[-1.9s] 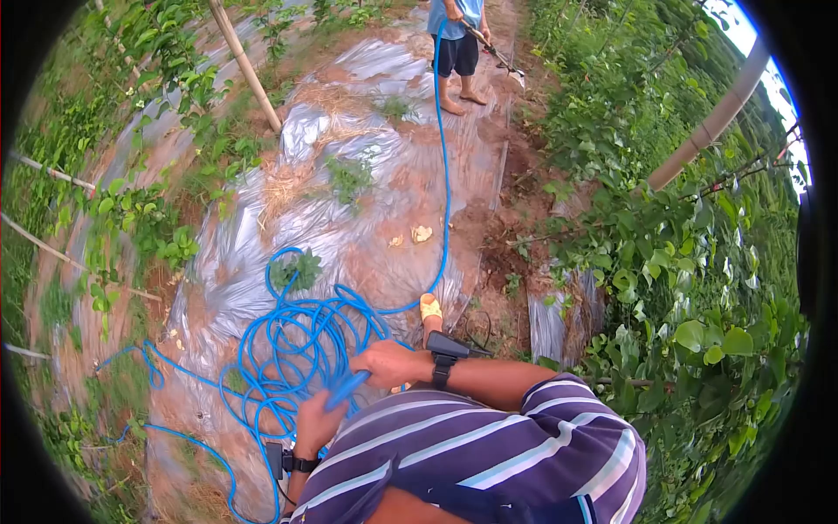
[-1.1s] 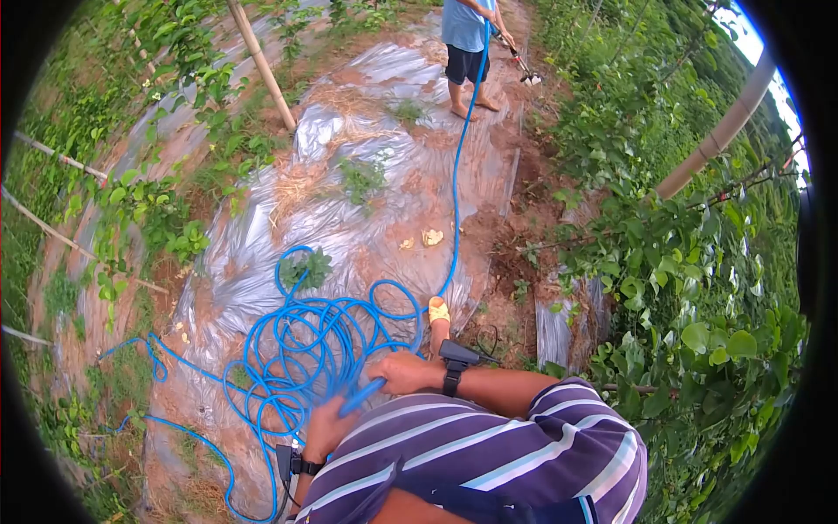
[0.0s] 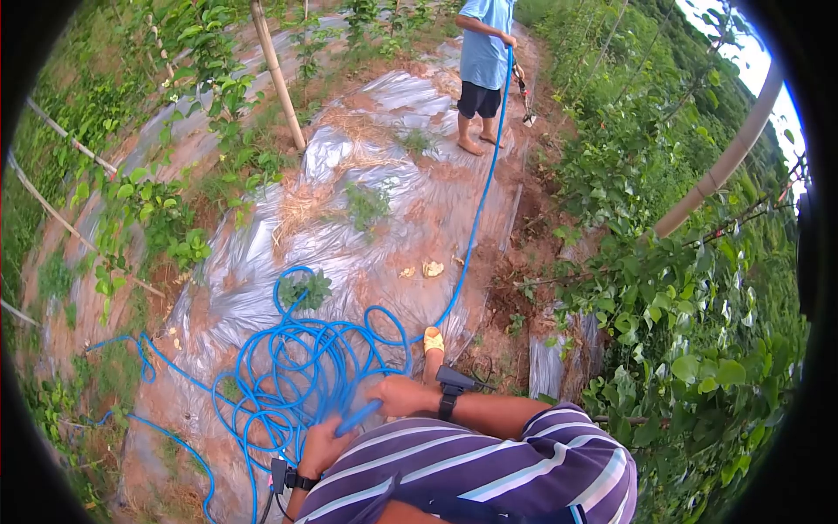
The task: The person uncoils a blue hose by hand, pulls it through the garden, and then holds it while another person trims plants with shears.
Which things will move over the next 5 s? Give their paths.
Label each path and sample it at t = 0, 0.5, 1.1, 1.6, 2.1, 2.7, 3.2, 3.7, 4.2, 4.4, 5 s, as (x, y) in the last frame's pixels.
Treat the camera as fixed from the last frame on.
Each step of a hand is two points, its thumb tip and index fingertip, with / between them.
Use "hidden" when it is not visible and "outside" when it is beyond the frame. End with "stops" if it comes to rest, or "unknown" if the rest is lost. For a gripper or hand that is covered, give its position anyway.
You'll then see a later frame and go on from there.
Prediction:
blue garden hose: (356, 417) (354, 409) (363, 399) (360, 390) (363, 409) (359, 413) (354, 416) (356, 416) (353, 420) (348, 416) (359, 418)
left hand: (355, 433)/(344, 432) (353, 426)/(340, 429) (358, 415)/(348, 417) (351, 410)/(341, 419) (359, 426)/(347, 426) stops
right hand: (379, 408)/(375, 405) (382, 401)/(379, 398) (387, 394)/(386, 391) (388, 382)/(389, 376) (394, 400)/(388, 395) (391, 404)/(383, 401) (386, 406)/(378, 402) (387, 406)/(383, 403) (373, 417)/(367, 413) (365, 415)/(351, 411) (385, 409)/(376, 405)

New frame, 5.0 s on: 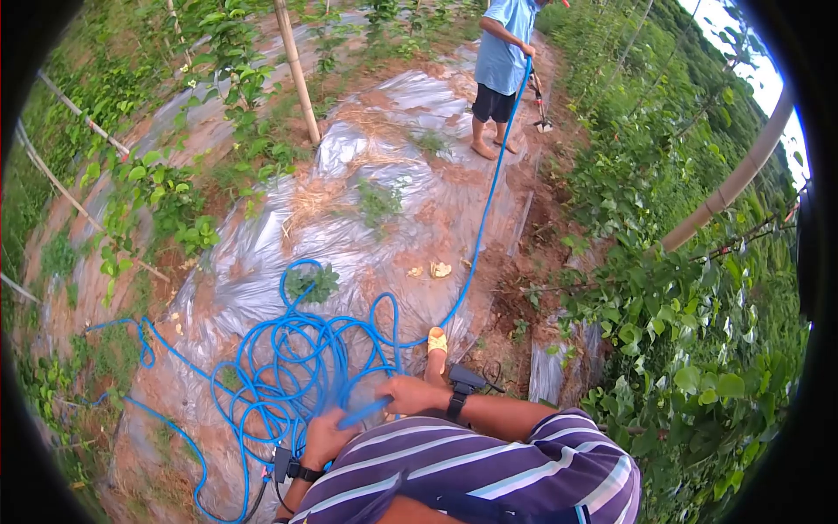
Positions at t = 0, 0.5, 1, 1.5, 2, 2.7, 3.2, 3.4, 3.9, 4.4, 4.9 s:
blue garden hose: (363, 413) (362, 414) (362, 415) (364, 413) (366, 415) (366, 413) (355, 415) (354, 411) (353, 360) (435, 219) (429, 49)
left hand: (360, 426)/(349, 422) (359, 430)/(348, 427) (360, 432)/(349, 430) (361, 430)/(348, 428) (363, 432)/(352, 428) (364, 428)/(353, 423) (361, 425)/(349, 422) (362, 421)/(353, 419) (336, 384)/(330, 381) (373, 281)/(366, 279) (400, 107)/(391, 115)
right hand: (390, 405)/(381, 400) (385, 409)/(382, 402) (386, 409)/(381, 404) (388, 407)/(385, 401) (389, 408)/(384, 404) (388, 408)/(383, 402) (371, 414)/(363, 409) (367, 412)/(365, 405) (383, 349)/(383, 339) (473, 174)/(472, 169) (471, 36)/(470, 30)

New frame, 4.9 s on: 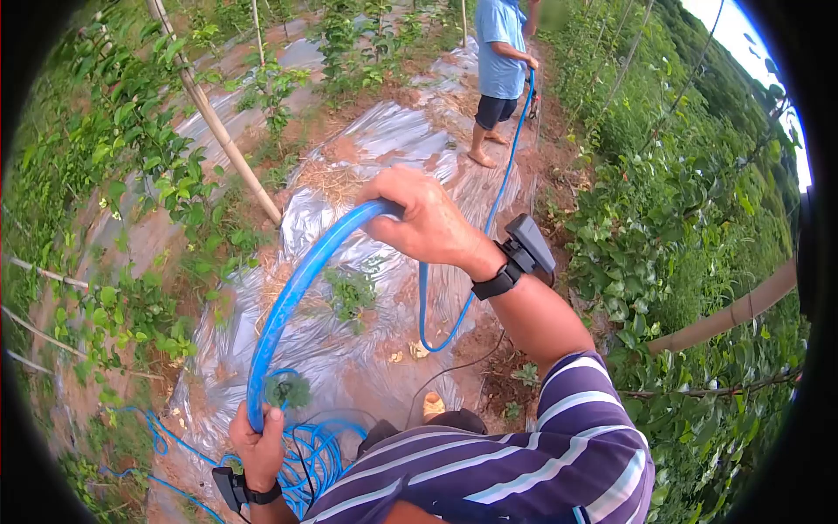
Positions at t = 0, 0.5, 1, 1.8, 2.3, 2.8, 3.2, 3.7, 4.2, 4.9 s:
blue garden hose: (296, 286) (299, 362) (313, 311) (395, 298) (314, 321) (348, 359) (352, 350) (352, 347) (349, 351) (339, 343)
left hand: (279, 408)/(273, 415) (297, 392)/(291, 396) (305, 383)/(301, 386) (359, 379)/(357, 379) (324, 385)/(327, 391) (345, 374)/(342, 378) (347, 366)/(341, 368) (349, 361)/(346, 363) (344, 364)/(344, 364) (344, 354)/(346, 353)
right hand: (374, 222)/(370, 207) (312, 340)/(309, 335) (347, 192)/(339, 184) (418, 204)/(423, 203) (343, 247)/(333, 225) (411, 304)/(413, 308) (428, 324)/(428, 329) (409, 316)/(410, 321) (399, 327)/(401, 331) (349, 351)/(331, 345)

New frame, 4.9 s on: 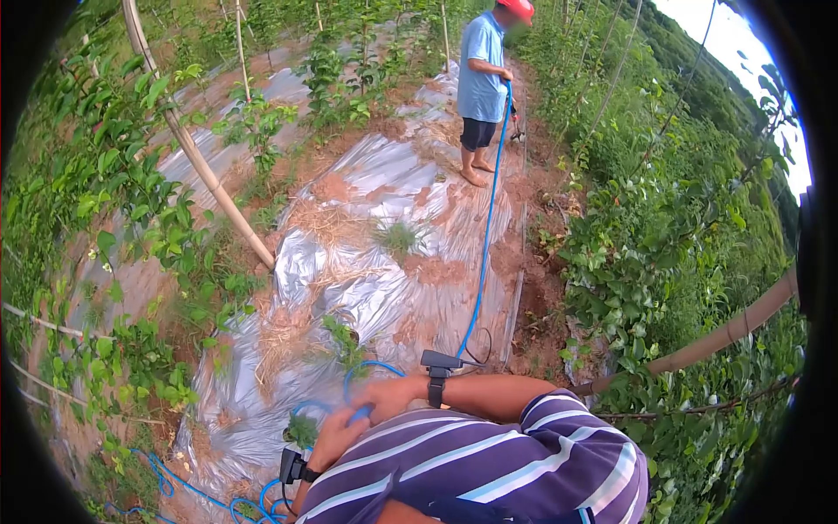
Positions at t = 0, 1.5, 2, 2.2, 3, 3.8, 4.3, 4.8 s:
blue garden hose: (359, 413) (438, 291) (401, 381) (392, 401) (384, 399) stops
left hand: (366, 424)/(365, 419) (414, 319)/(396, 325) (398, 405)/(389, 408) (390, 423)/(381, 426) (380, 419)/(368, 424) (378, 421)/(370, 419) stops
right hand: (370, 420)/(351, 414) (472, 292)/(474, 287) (429, 373)/(430, 365) (420, 394)/(415, 388) (409, 396)/(413, 390) (407, 398)/(410, 392) (404, 397)/(406, 392) (398, 393)/(397, 388)

